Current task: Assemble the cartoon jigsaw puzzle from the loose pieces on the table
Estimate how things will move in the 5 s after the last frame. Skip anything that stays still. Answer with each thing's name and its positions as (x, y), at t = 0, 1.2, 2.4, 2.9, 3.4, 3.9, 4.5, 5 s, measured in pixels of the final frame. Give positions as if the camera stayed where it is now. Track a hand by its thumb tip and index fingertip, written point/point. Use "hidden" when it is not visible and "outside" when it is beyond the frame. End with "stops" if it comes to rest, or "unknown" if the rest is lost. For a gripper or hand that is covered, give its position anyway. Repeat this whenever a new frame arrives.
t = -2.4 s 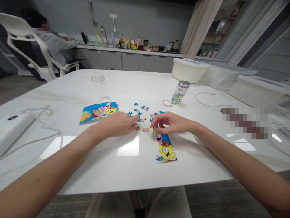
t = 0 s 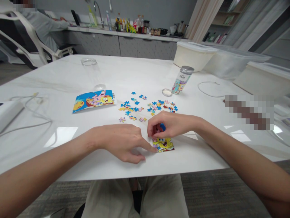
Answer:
left hand: (141, 159)/(156, 153) (142, 139)/(146, 140) (139, 139)/(148, 141) stops
right hand: (155, 138)/(151, 140) (159, 122)/(157, 126) (160, 118)/(171, 122) (161, 121)/(172, 123) (166, 122)/(174, 128) stops

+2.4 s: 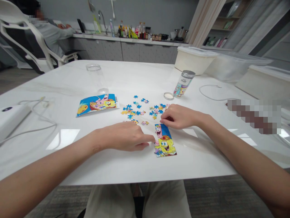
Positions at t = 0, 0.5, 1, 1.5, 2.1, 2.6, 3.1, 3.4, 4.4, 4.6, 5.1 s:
right hand: (162, 122)/(173, 125) (163, 125)/(174, 127) (168, 126)/(176, 132) (168, 126)/(174, 133) (169, 126)/(175, 133) (169, 126)/(175, 133) (169, 126)/(174, 133) (169, 126)/(174, 133) (168, 126)/(174, 133) (169, 126)/(175, 133) (172, 120)/(177, 127)

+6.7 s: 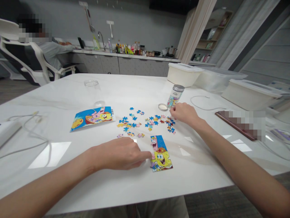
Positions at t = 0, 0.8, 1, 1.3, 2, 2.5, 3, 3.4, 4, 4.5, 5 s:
pink and purple puzzle piece: (120, 136) (120, 136) (120, 136) (120, 136) (121, 137) (122, 138) (123, 143) (133, 148) (141, 152) (147, 157) (148, 160)
left hand: (139, 157)/(146, 159) (139, 158)/(140, 161) (135, 142)/(138, 144) (112, 120)/(112, 124) (121, 137)/(116, 136) (121, 138)/(120, 138) (123, 145)/(120, 143) (134, 147)/(131, 147) (142, 150)/(141, 151) (148, 156)/(147, 158) (147, 156)/(148, 160)
right hand: (172, 110)/(174, 115) (174, 109)/(166, 108) (172, 107)/(167, 109) (170, 107)/(168, 110) (170, 109)/(171, 115) (170, 109)/(171, 116) (170, 110)/(171, 117) (170, 110)/(171, 116) (157, 151)/(157, 150) stops

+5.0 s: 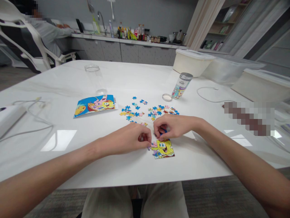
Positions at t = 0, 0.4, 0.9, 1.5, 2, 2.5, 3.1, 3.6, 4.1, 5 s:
left hand: (150, 144)/(150, 148) (144, 150)/(150, 152) (139, 159)/(151, 155) (140, 159)/(152, 154) (139, 153)/(149, 151) (140, 152)/(149, 154) (140, 151)/(148, 154) (117, 107)/(114, 115) (112, 110)/(114, 116) (141, 123)/(139, 122)
right hand: (160, 141)/(160, 140) (160, 140)/(159, 139) (159, 140)/(159, 139) (161, 140)/(159, 139) (160, 141)/(160, 140) (160, 141)/(160, 140) (161, 109)/(164, 114) (179, 95)/(179, 101) (177, 96)/(177, 103) (174, 98)/(175, 105)

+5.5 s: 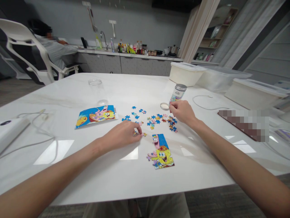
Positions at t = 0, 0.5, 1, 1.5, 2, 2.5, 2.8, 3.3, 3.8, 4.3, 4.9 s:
pink and yellow puzzle piece: (144, 134) (144, 136) (143, 138) (144, 141) (143, 139) (147, 136) (148, 136) stops
left hand: (141, 135)/(140, 137) (142, 137)/(140, 138) (139, 142)/(139, 141) (139, 143)/(137, 144) (139, 138)/(139, 139) (143, 135)/(145, 138) (146, 136)/(145, 142) (146, 136)/(146, 142) (147, 135)/(145, 141) (146, 137)/(145, 142) (146, 139)/(146, 142)
right hand: (171, 108)/(172, 113) (170, 108)/(171, 114) (169, 107)/(171, 115) (169, 108)/(171, 115) (169, 111)/(171, 116) (154, 129)/(151, 132) (151, 133)/(147, 137) (151, 136)/(151, 138) (153, 136)/(155, 139) stops

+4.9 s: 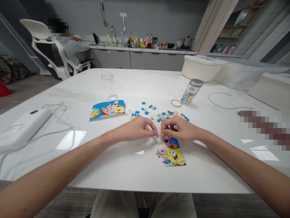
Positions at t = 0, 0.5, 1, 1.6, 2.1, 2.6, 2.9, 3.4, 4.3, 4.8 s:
pink and yellow puzzle piece: (159, 134) (159, 136) (162, 142) (162, 144) (162, 145) (162, 146) (162, 146) (162, 146) (162, 145) (162, 150)
left hand: (156, 135)/(156, 138) (155, 136)/(156, 137) (158, 142)/(158, 145) (160, 144)/(157, 147) (160, 146)/(157, 148) (163, 149)/(159, 148) (162, 149)/(159, 148) (161, 146)/(158, 148) (161, 144)/(157, 147) (164, 151)/(159, 153)
right hand: (163, 134)/(164, 137) (162, 134)/(164, 137) (163, 139)/(165, 143) (165, 141)/(165, 145) (164, 144)/(165, 146) (165, 144)/(165, 146) (165, 144)/(165, 146) (165, 144)/(166, 146) (164, 143)/(165, 145) (165, 152)/(165, 154)

